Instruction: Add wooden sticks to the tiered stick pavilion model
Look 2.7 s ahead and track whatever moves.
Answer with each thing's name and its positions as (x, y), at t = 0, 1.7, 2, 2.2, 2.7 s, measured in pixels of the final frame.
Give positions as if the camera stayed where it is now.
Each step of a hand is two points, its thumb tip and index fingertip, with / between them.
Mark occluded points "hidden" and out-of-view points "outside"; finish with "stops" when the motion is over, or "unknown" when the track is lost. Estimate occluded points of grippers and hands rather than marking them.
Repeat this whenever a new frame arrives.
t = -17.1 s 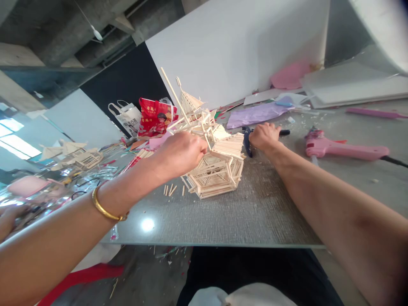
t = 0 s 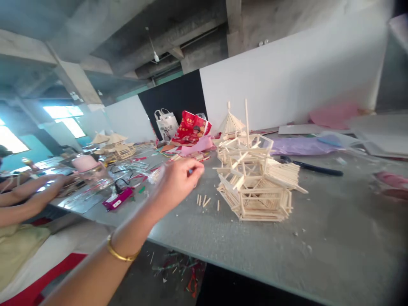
left hand: (203, 172)/(205, 172) (260, 171)/(260, 177) stops

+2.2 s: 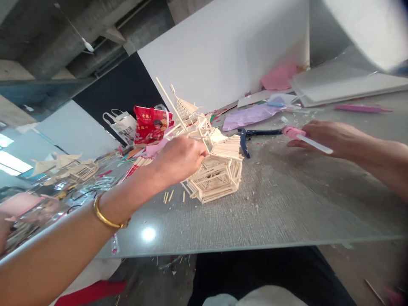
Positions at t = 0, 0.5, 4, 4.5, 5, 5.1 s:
pink hot glue gun: (294, 133) (292, 135) hidden hidden (256, 167) (245, 168)

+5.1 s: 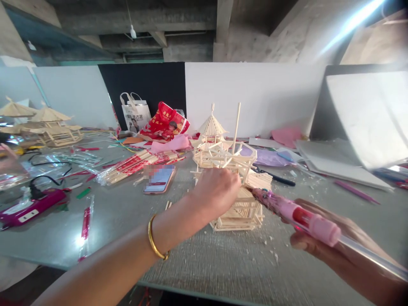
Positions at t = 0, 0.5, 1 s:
pink hot glue gun: (300, 216) (283, 211) (286, 212)
right hand: (292, 234)/(283, 214) (274, 230)/(266, 204) (274, 230)/(283, 235)

